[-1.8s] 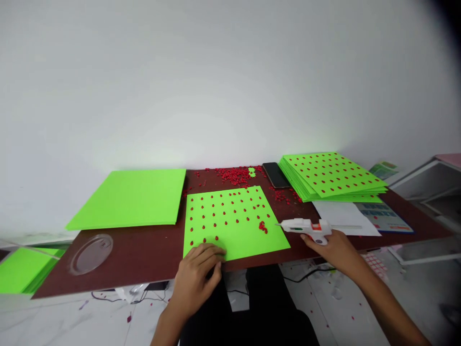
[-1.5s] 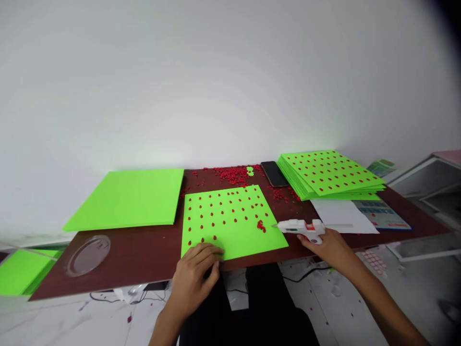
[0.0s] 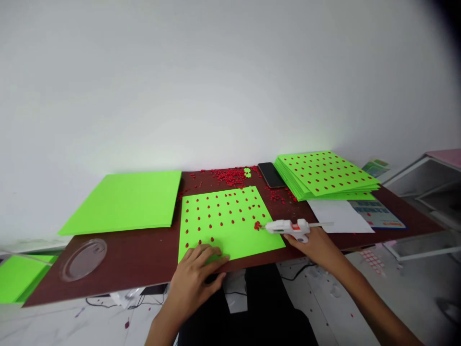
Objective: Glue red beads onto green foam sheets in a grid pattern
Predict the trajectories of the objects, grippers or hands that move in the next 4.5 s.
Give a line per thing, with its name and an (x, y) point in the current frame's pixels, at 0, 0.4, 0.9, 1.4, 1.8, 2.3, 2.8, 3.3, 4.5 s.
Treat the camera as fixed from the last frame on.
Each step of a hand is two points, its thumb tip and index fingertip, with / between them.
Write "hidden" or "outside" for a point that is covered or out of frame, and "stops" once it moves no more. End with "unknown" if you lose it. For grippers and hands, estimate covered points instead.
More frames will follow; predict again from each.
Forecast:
white hot glue gun: (290, 228) (291, 223) (294, 216) (290, 227) (290, 226) (290, 220) (288, 227) (287, 227) (306, 215)
right hand: (288, 235)/(293, 241) (287, 231)/(292, 237) (289, 224)/(292, 227) (287, 235)/(290, 240) (285, 234)/(286, 236) (285, 230)/(289, 233) (286, 236)/(289, 240) (286, 233)/(290, 239) (309, 219)/(312, 233)

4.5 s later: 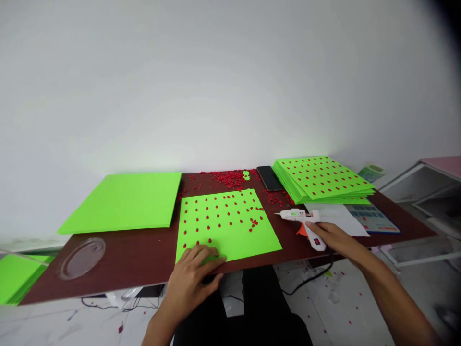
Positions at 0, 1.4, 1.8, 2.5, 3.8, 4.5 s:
left hand: (219, 271)/(226, 260) (223, 206)/(232, 207) stops
right hand: (306, 222)/(308, 236) (270, 227)/(271, 230) (274, 226)/(269, 226) (275, 226)/(270, 221) (266, 222)/(264, 222) (267, 227)/(264, 228)

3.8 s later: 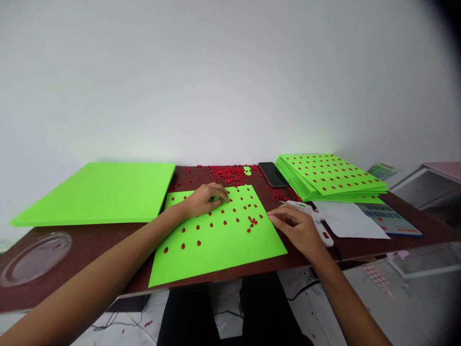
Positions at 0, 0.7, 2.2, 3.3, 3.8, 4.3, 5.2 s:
right hand: (270, 218)/(267, 219) (272, 225)/(267, 227) (276, 230)/(275, 232) (276, 230)/(275, 231) (273, 229)/(272, 230) (273, 228)/(272, 232) (274, 231)/(268, 230)

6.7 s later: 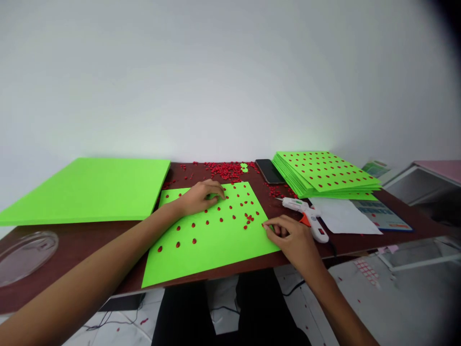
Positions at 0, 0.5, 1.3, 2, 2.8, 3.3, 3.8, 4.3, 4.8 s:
small red bead: (263, 225) (263, 224) (255, 238) (253, 238) (252, 223) (249, 225) stops
right hand: (268, 226)/(264, 228) (291, 218)/(286, 213) (257, 235)/(254, 239) (257, 241)/(255, 244) (257, 227)/(251, 227) (254, 227)/(248, 226) (257, 227)/(249, 227) (257, 227)/(251, 230) (250, 221)/(247, 223)

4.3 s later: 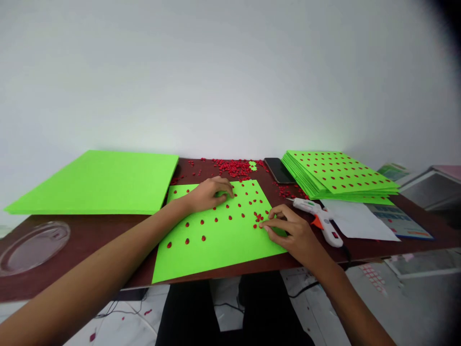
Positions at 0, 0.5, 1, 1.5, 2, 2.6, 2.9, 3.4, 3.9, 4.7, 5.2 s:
small red bead: hidden hidden (250, 215) (254, 239) (256, 242) (248, 228) stops
right hand: (267, 227)/(260, 229) (260, 220)/(256, 222) (253, 218)/(249, 218) (258, 239)/(254, 240) (259, 244)/(254, 246) (252, 230)/(246, 231) (255, 231)/(246, 230) (257, 230)/(248, 230) (267, 213)/(259, 212) (253, 219)/(251, 223) (246, 220)/(244, 222)

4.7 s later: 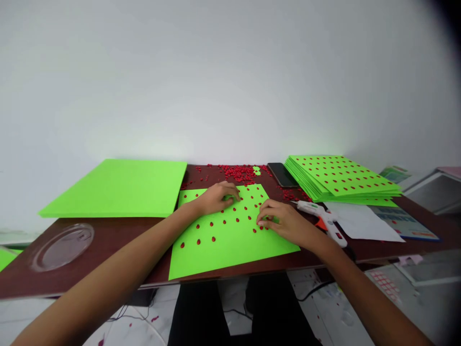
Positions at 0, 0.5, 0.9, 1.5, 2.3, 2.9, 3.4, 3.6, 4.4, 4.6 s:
small red bead: hidden (250, 222) (246, 222) (246, 227) (242, 234) stops
right hand: (260, 220)/(258, 224) (253, 222)/(251, 223) (249, 223)/(245, 224) (249, 228)/(245, 229) (247, 235)/(241, 234) (250, 236)/(241, 237) (275, 216)/(268, 215) (273, 220)/(267, 220) (252, 223)/(250, 228) (255, 223)/(252, 226)

